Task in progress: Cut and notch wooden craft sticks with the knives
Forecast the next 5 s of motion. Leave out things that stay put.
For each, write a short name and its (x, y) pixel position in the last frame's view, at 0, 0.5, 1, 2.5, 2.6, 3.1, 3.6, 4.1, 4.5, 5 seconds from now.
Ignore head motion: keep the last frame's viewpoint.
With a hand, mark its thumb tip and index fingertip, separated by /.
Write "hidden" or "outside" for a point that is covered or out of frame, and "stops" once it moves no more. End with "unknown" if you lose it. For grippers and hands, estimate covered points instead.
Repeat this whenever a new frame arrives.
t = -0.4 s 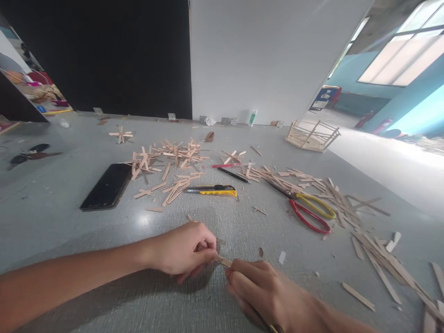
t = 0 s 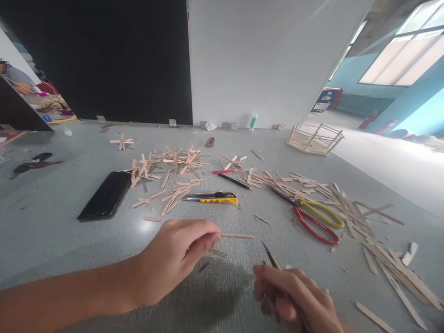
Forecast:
wooden craft stick with a slot: (232, 236) (237, 278) (251, 285) (235, 259) (234, 259) (235, 258) (231, 267) (233, 269) (234, 268) (223, 222)
slim yellow craft knife: (283, 278) (290, 295) (293, 296) (261, 295) (262, 303) (263, 302) (277, 311) (280, 276) (284, 281) (288, 266)
right hand: (283, 316)/(255, 276) (265, 290)/(249, 277) (272, 289)/(264, 291) (255, 294)/(242, 281) (256, 300)/(241, 286) (256, 292)/(236, 279) (242, 290)/(238, 294) (238, 265)/(246, 281) (242, 269)/(249, 284) (264, 238)/(261, 226)

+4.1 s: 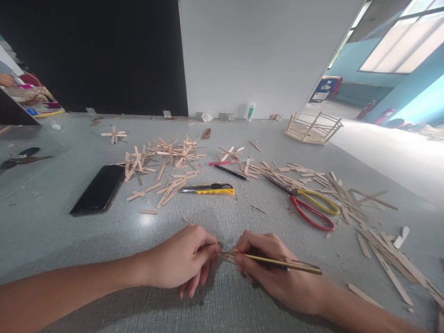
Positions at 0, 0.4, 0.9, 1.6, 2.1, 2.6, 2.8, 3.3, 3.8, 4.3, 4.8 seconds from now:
wooden craft stick with a slot: (230, 258) (230, 257) (219, 212) (217, 242) (225, 244) (222, 236) (222, 235) stops
slim yellow craft knife: (276, 263) (279, 267) (284, 252) (260, 228) (260, 246) (237, 245) (237, 246) (236, 245) (235, 238) stops
left hand: (227, 250)/(207, 275) (228, 251)/(208, 273) (225, 223)/(216, 236) (231, 243)/(218, 240) (219, 235)/(213, 251) (213, 230)/(210, 252) (212, 231)/(209, 251) (218, 234)/(209, 251) (223, 234)/(205, 252) (224, 235)/(204, 251) (226, 236)/(205, 250)
right hand: (234, 254)/(242, 269) (239, 258)/(245, 271) (260, 227)/(258, 215) (263, 234)/(264, 191) (250, 238)/(239, 228) (259, 260)/(237, 240) (258, 262)/(235, 243) (258, 260)/(236, 240) (249, 242)/(232, 232) stops

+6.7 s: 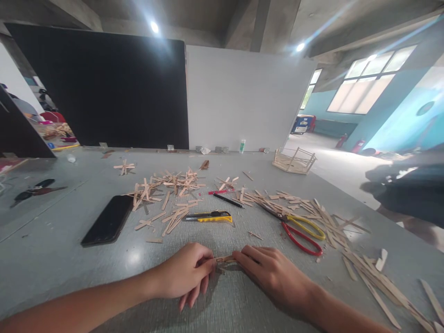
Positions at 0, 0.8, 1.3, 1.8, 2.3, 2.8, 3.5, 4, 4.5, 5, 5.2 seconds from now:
wooden craft stick with a slot: (224, 260) (223, 254) (225, 257) (226, 264) (223, 244) (224, 247) (220, 247) stops
slim yellow craft knife: (234, 265) (232, 265) (234, 268) (226, 275) (237, 251) (235, 256) (231, 257) stops
left hand: (224, 264)/(208, 280) (222, 262)/(212, 278) (224, 264)/(211, 281) (226, 266)/(209, 285) (220, 251)/(216, 269) (221, 255)/(216, 271) (227, 253)/(216, 270) (226, 251)/(213, 270) (222, 255)/(220, 254) stops
right hand: (244, 268)/(234, 262) (257, 283)/(232, 262) (255, 283)/(232, 259) (244, 283)/(228, 268) (254, 265)/(237, 248) (253, 268)/(236, 252) (246, 266)/(235, 263) (241, 264)/(231, 255) (243, 266)/(233, 262) stops

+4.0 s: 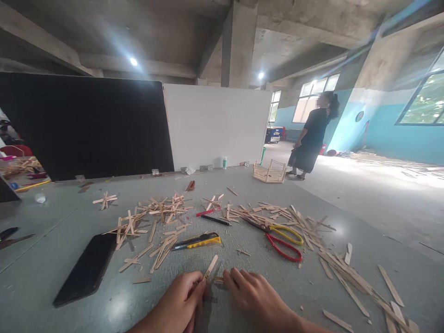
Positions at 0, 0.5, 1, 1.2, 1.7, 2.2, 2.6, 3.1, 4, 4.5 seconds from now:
wooden craft stick with a slot: (210, 268) (210, 272) (211, 271) (211, 270) (209, 267) (186, 242) (186, 246) (201, 255) (210, 255) (212, 295)
slim yellow craft knife: (221, 279) (222, 281) (221, 281) (221, 282) (222, 279) (225, 277) (225, 277) (225, 275) (225, 278) (220, 299)
left hand: (216, 275)/(207, 300) (214, 281)/(213, 280) (214, 281)/(216, 279) (216, 280)/(216, 279) (211, 273)/(210, 277) (179, 272)/(186, 259) (183, 268)/(186, 264) (190, 274)/(196, 279) (196, 256)/(197, 280) (206, 289)/(195, 318)
right hand: (235, 287)/(224, 279) (237, 288)/(227, 286) (237, 285)/(227, 285) (235, 286)/(227, 288) (238, 284)/(228, 284) (237, 285)/(226, 279) (238, 286)/(227, 280) (236, 285)/(228, 284) (244, 284)/(225, 276) (237, 299)/(218, 280)

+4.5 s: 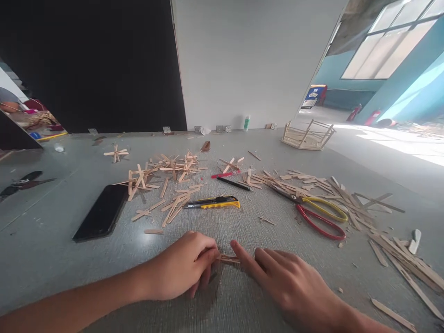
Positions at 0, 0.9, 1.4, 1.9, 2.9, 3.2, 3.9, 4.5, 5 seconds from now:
wooden craft stick with a slot: (228, 257) (228, 253) (231, 255) (228, 255) (228, 248) (230, 247) (224, 245) (229, 242) (220, 240)
slim yellow craft knife: (237, 263) (238, 261) (241, 258) (233, 260) (234, 249) (228, 255) (229, 250) (231, 247) (239, 246)
left hand: (221, 250)/(209, 275) (221, 251)/(211, 273) (222, 253)/(211, 278) (223, 253)/(213, 274) (221, 249)/(211, 272) (220, 248)/(213, 271) (221, 247)/(213, 270) (222, 245)/(211, 268) (218, 246)/(218, 262)
right hand: (257, 266)/(235, 245) (266, 262)/(237, 246) (265, 259)/(252, 265) (263, 269)/(253, 280) (255, 240)/(251, 249) (255, 265)/(247, 266) (255, 255)/(245, 266) (254, 251)/(245, 252) (242, 249)/(234, 255)

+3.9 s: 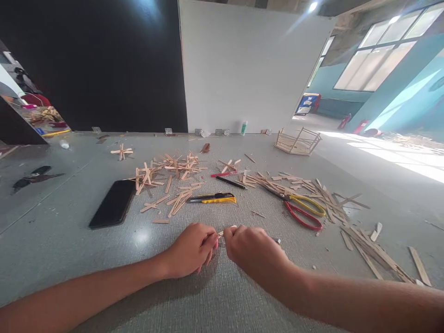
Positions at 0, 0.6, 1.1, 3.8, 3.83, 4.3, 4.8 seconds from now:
wooden craft stick with a slot: (222, 233) (226, 231) (219, 229) (220, 221) (220, 220) (228, 239) (224, 251)
slim yellow craft knife: (226, 240) (227, 237) (234, 234) (268, 211) (263, 211) (241, 226) (235, 238)
left hand: (219, 235)/(212, 253) (220, 233)/(210, 252) (217, 233)/(217, 247) (221, 230)/(224, 249) (221, 230)/(223, 248) (232, 247)/(224, 274) (226, 236)/(220, 253)
right hand: (247, 243)/(239, 252) (247, 240)/(239, 241) (237, 236)/(230, 242) (268, 220)/(269, 241) (262, 221)/(263, 240) (227, 234)/(232, 246) (221, 253)/(231, 261)

